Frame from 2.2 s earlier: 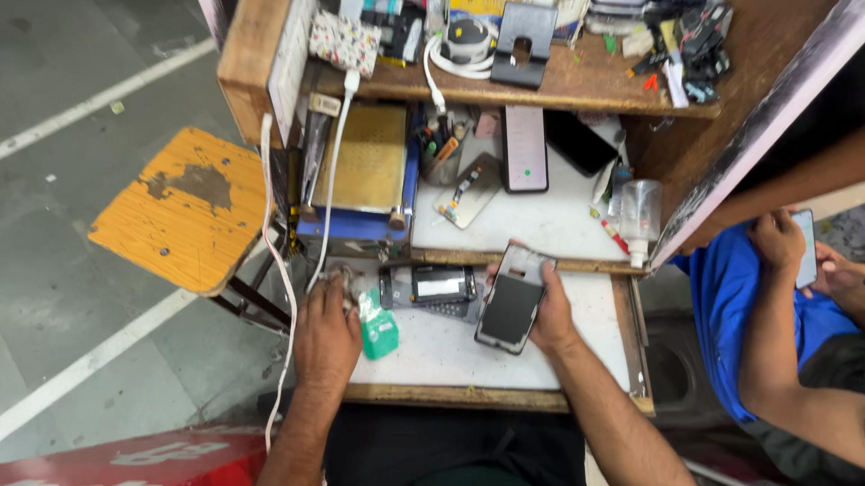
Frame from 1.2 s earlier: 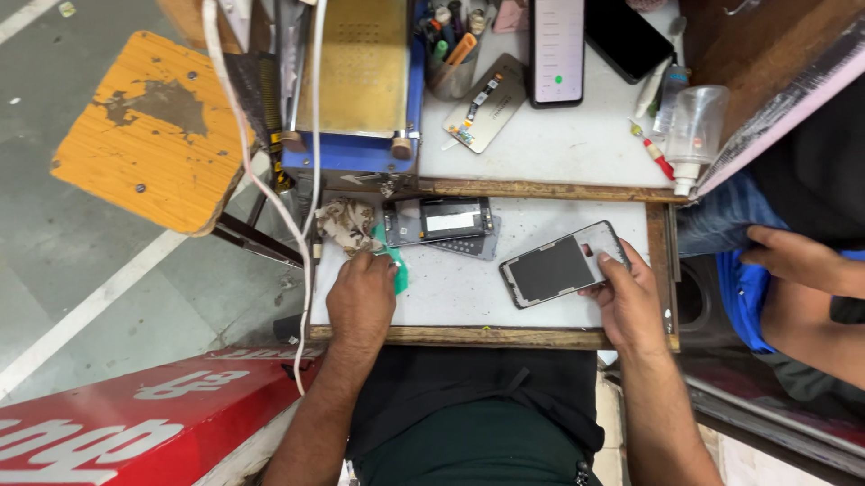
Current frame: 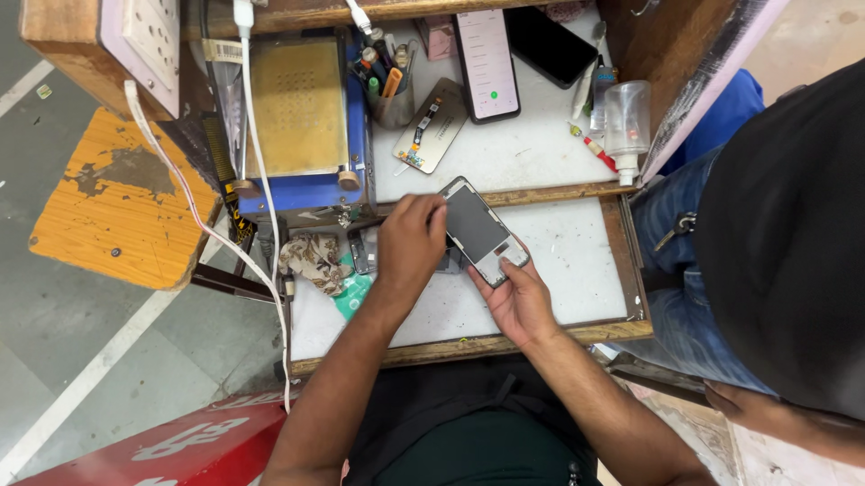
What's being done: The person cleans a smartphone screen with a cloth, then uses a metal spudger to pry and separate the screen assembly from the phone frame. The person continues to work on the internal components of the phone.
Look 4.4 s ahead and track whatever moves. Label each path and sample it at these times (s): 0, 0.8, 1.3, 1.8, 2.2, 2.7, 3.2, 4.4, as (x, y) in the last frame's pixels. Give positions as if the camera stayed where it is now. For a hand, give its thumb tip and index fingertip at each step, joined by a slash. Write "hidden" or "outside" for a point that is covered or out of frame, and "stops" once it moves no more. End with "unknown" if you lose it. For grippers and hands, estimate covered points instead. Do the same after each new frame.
phone screen assembly with grey and black backing: (482, 232) (487, 233) (485, 235) (483, 233) (482, 232) (474, 247) (456, 258) (482, 266)
left hand: (442, 207)/(441, 200) (457, 179)/(454, 175) (453, 180)/(452, 177) (439, 182)/(441, 178) (400, 273)/(397, 271) (432, 285)/(432, 288) (436, 269)/(437, 273) (485, 228)/(482, 219)
right hand: (503, 261)/(503, 230) (501, 261)/(499, 236) (501, 263)/(499, 238) (504, 262)/(501, 237) (507, 266)/(502, 246) (474, 291)/(486, 258) (480, 251)/(475, 214) (481, 247)/(475, 209)

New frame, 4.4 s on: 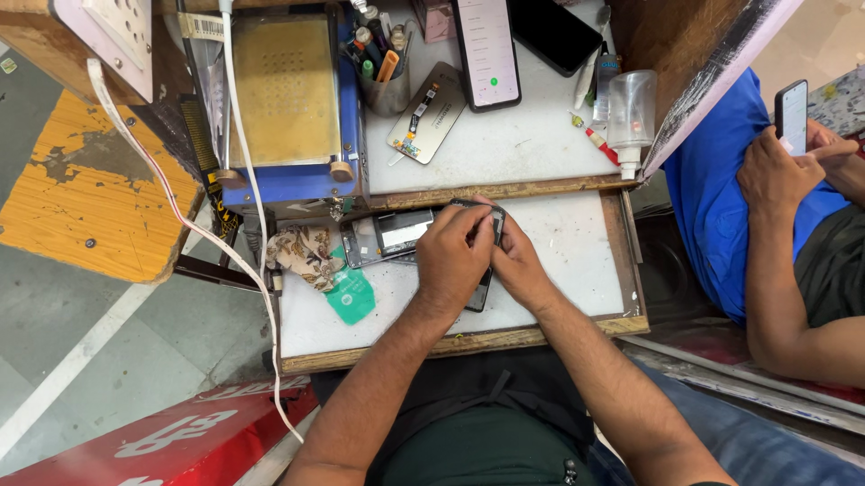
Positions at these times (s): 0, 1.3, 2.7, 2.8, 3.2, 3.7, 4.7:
stool with worn yellow wooden seat: (100, 186) (100, 186) (100, 186) (100, 186) (101, 186) (99, 224) (95, 256)
left hand: (488, 219)/(485, 210) (489, 219)/(486, 212) (292, 247)/(291, 240) (137, 239)/(138, 228) (88, 239)/(78, 226) (73, 291)/(76, 270) (420, 284)/(421, 276)
right hand: (482, 239)/(476, 199) (478, 239)/(476, 209) (489, 239)/(485, 202) (490, 238)/(485, 203) (495, 227)/(479, 210) (506, 216)/(480, 214) (500, 224)/(483, 218)

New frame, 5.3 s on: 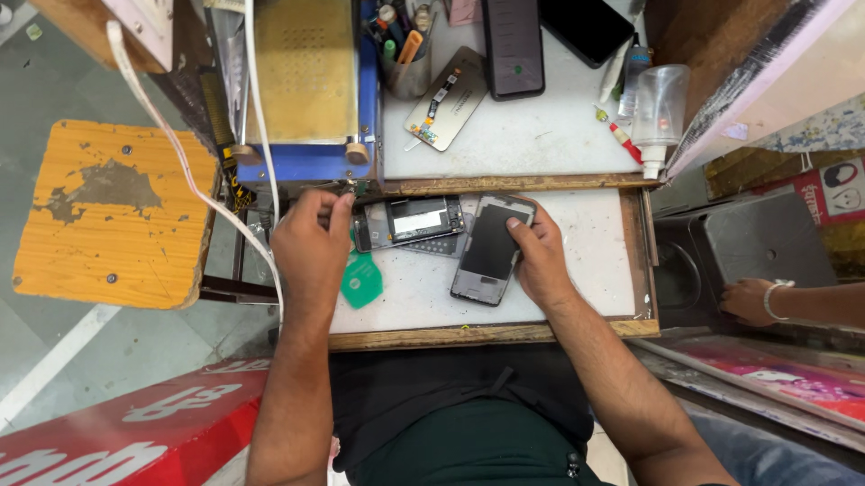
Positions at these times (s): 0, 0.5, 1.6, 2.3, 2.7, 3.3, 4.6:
phone screen assembly with grey and black backing: (492, 250) (511, 254) (521, 244) (516, 256) (514, 258) (514, 261) (528, 256)
crumpled beige patterned cloth: (323, 241) (328, 243) (549, 313) (489, 209) (502, 277) (493, 324) (320, 248)
left hand: (348, 201)/(335, 210) (318, 242)/(314, 229) (529, 328)/(539, 315) (461, 224)/(470, 202) (482, 298)/(486, 282) (472, 331)/(476, 315) (321, 277)/(312, 247)
right hand: (512, 223)/(505, 205) (552, 205)/(518, 182) (571, 197)/(525, 179) (561, 200)/(501, 188) (559, 205)/(500, 192) (564, 205)/(517, 187) (590, 204)/(547, 181)

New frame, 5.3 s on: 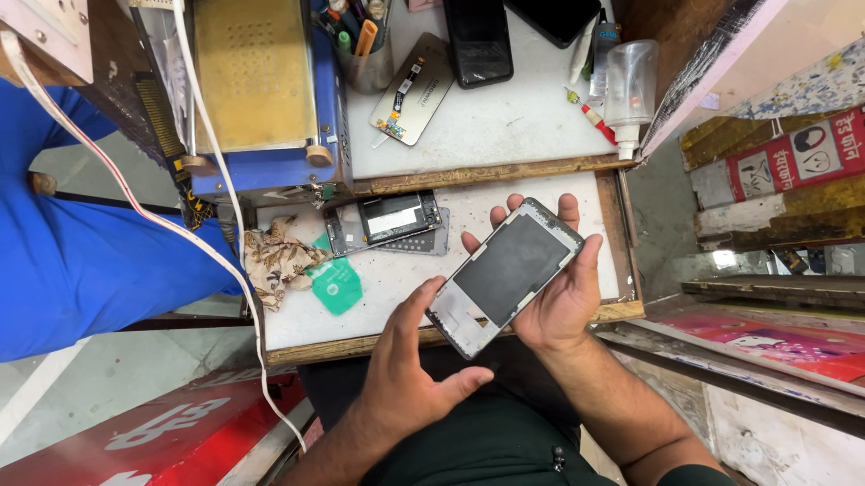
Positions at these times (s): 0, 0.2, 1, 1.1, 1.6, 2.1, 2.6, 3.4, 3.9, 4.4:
phone screen assembly with grey and black backing: (504, 277) (501, 283) (494, 280) (489, 267) (462, 263) (463, 276) stops
purple-edged phone frame with camera cover: (383, 221) (383, 221) (383, 221) (383, 221) (383, 221) (383, 221) (383, 221) (406, 237) (424, 206) (445, 174)
left hand: (484, 380)/(424, 290) (487, 371)/(419, 309) (457, 367)/(403, 277) (458, 343)/(414, 268) (430, 308)/(405, 246) (429, 294)/(410, 258) (376, 273)/(365, 254) (374, 255)/(371, 248) (373, 213)/(374, 203) (402, 210)/(407, 188)
right hand: (603, 238)/(560, 200) (594, 232)/(553, 198) (594, 253)/(563, 203) (578, 246)/(558, 195) (502, 252)/(502, 210) (535, 225)/(540, 196) (623, 151)/(655, 123) (472, 240)/(465, 213) (477, 203)/(467, 175) (471, 211)/(464, 178)

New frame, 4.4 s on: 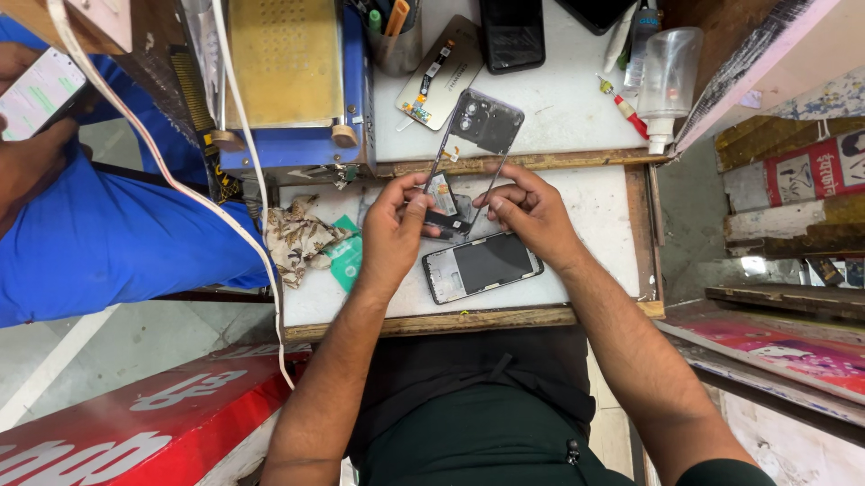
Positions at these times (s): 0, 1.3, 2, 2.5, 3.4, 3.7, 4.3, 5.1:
left hand: (423, 197)/(429, 175) (433, 180)/(449, 196) (447, 184)/(451, 189) (443, 173)/(446, 187) (447, 183)/(453, 171) (427, 160)/(446, 171) (444, 173)/(445, 176) (440, 181)/(445, 170)
right hand: (493, 202)/(488, 168) (486, 221)/(483, 171) (490, 220)/(487, 174) (489, 221)/(485, 177) (491, 217)/(491, 177) (492, 215)/(491, 178) (489, 218)/(487, 179) (487, 222)/(484, 185)

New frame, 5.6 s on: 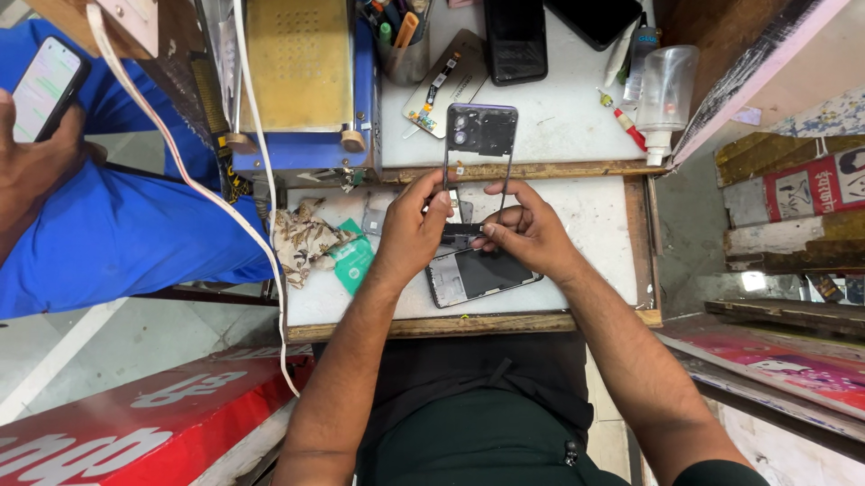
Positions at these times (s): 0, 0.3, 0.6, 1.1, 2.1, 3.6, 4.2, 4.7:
purple-edged phone frame with camera cover: (478, 170) (483, 171) (481, 169) (502, 150) (527, 140) (536, 137) (545, 171) (556, 173)
left hand: (445, 193)/(452, 177) (447, 173)/(454, 180) (443, 179)/(452, 172) (443, 204)/(447, 177) (461, 182)/(468, 170) (482, 197)/(480, 193) (470, 176)/(475, 182) (478, 168)/(481, 187)
right hand: (490, 227)/(489, 192) (491, 228)/(490, 193) (489, 228)/(488, 194) (500, 211)/(506, 175) (506, 203)/(519, 170) (509, 199)/(517, 185) (489, 213)/(486, 203) (496, 211)/(494, 201)

